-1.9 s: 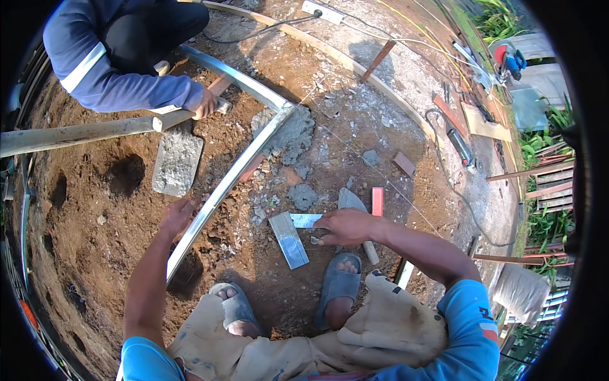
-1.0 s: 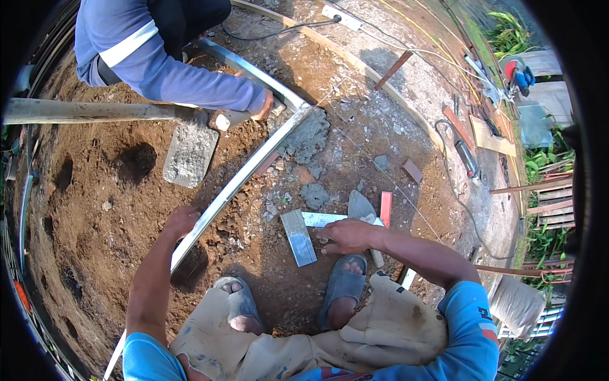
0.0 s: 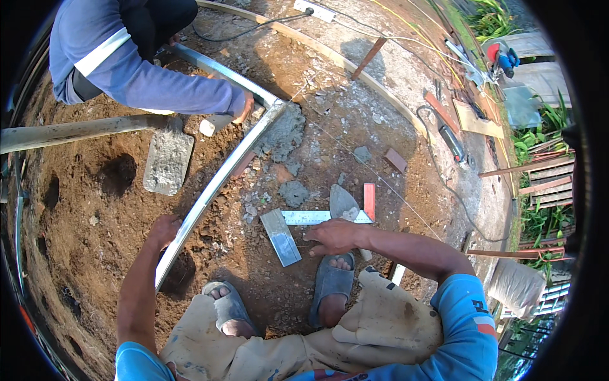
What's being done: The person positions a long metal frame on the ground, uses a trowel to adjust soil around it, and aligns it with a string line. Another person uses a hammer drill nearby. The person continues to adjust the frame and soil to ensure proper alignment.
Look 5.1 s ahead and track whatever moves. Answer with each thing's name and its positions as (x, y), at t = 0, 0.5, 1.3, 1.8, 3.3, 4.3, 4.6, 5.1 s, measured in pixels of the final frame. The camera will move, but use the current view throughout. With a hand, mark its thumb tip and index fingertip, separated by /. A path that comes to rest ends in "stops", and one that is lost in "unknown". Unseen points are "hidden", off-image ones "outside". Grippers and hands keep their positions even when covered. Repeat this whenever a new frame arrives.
left hand: (180, 223)/(178, 226) (177, 225)/(177, 227) (180, 223)/(178, 227) (180, 223)/(177, 227) (192, 211)/(184, 212) (196, 211)/(187, 211) (196, 211)/(188, 211) (208, 195)/(206, 193)
right hand: (314, 254)/(311, 240) (314, 255)/(310, 240) (315, 255)/(311, 240) (315, 256)/(310, 240) (314, 257)/(309, 241) (319, 250)/(316, 236) (344, 227)/(350, 217) (357, 243)/(366, 234)

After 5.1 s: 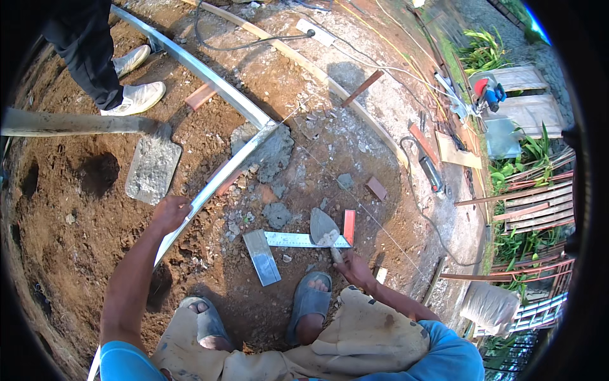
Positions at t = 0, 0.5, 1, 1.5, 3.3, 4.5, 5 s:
pointed trowel with wooden handle: (328, 238) (298, 170) (281, 140) (281, 140) (287, 141) (285, 159) (295, 160)
left hand: (191, 208)/(188, 206) (200, 203)/(196, 200) (202, 207)/(198, 203) (203, 207)/(200, 205) (203, 206)/(199, 204) stops
right hand: (335, 266)/(343, 258) (324, 191)/(322, 180) (306, 149)/(306, 148) (311, 148)/(313, 149) (312, 154)/(310, 147) (311, 172)/(308, 164) (319, 179)/(319, 170)

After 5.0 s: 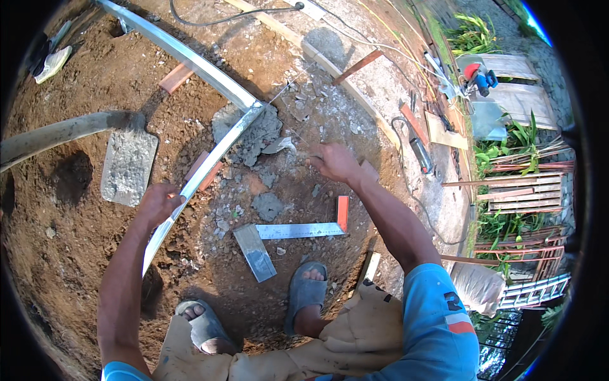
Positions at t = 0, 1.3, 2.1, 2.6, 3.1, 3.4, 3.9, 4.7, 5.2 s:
pointed trowel with wooden handle: (285, 145) (219, 112) (222, 112) (222, 113) (222, 114) (222, 112) (225, 112) (218, 106) (217, 107)
right hand: (312, 165)/(311, 155) (245, 106)/(247, 105) (235, 99)/(233, 100) (236, 103)/(234, 103) (239, 106)/(239, 104) (235, 102)/(234, 102) (237, 106)/(236, 104) (236, 95)/(236, 96) (236, 99)/(236, 99)

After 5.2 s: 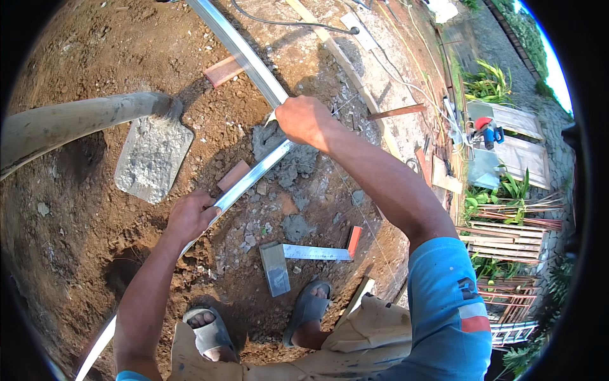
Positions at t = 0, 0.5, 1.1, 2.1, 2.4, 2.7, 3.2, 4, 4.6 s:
pointed trowel with wooden handle: (270, 120) (268, 135) (269, 122) (320, 145) (311, 180) (306, 206) (280, 175) (281, 163) (301, 161)
left hand: (217, 212)/(212, 208) (218, 210)/(213, 205) (217, 210)/(212, 207) (214, 209)/(209, 205) (210, 207)/(206, 201) (206, 205)/(199, 199) (203, 202)/(196, 194) (202, 202)/(193, 197) (199, 202)/(192, 198)
right hand: (293, 118)/(291, 117) (280, 125)/(278, 122) (286, 115)/(282, 114) (346, 170)/(352, 161) (321, 206)/(329, 202) (293, 221)/(285, 222) (266, 176)/(262, 178) (267, 174)/(269, 172) (289, 174)/(296, 172)

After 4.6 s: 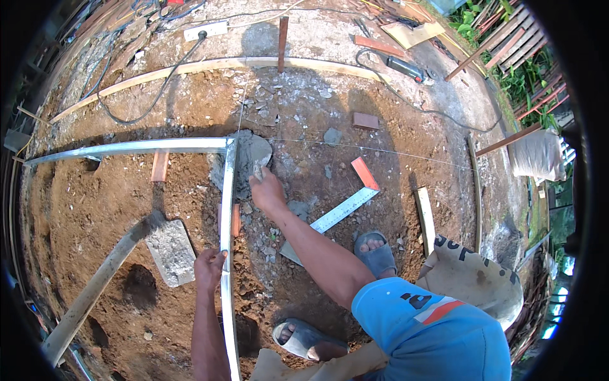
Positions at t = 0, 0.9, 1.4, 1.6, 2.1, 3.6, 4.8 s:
pointed trowel with wooden handle: (257, 162) (249, 186) (250, 186) (251, 167) (251, 174) (251, 185) (256, 167)
right hand: (255, 181)/(265, 171) (246, 198)/(241, 199) (252, 192)/(245, 197) (252, 179)/(245, 184) (254, 178)/(248, 182) (249, 202)/(255, 194) (253, 183)/(263, 172)

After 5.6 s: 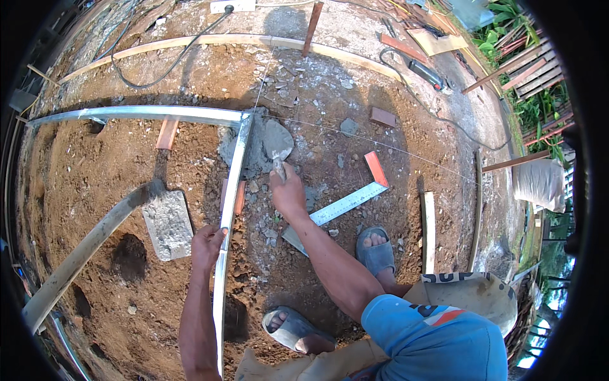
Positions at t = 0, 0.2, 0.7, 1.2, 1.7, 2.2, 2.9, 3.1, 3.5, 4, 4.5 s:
pointed trowel with wooden handle: (277, 152) (284, 175) (265, 169) (272, 172) (209, 180) (221, 158) (217, 153) (212, 162) (206, 178) (266, 156) (262, 175)
left hand: (224, 231)/(221, 230) (224, 230)/(222, 230) (225, 230)/(222, 232) (220, 231)/(218, 232) (197, 273)/(165, 269) (202, 272)/(168, 270) (204, 274)/(168, 270) (203, 273)/(168, 270) (203, 273)/(167, 269) (200, 273)/(164, 268) (195, 275)/(163, 266)
right hand: (274, 175)/(286, 163) (276, 199)/(282, 191) (257, 186)/(262, 178) (260, 187)/(261, 188) (192, 186)/(191, 195) (198, 154)/(201, 159) (200, 155)/(200, 162) (196, 164)/(196, 170) (195, 190)/(196, 199) (263, 171)/(261, 181) (259, 187)/(258, 193)

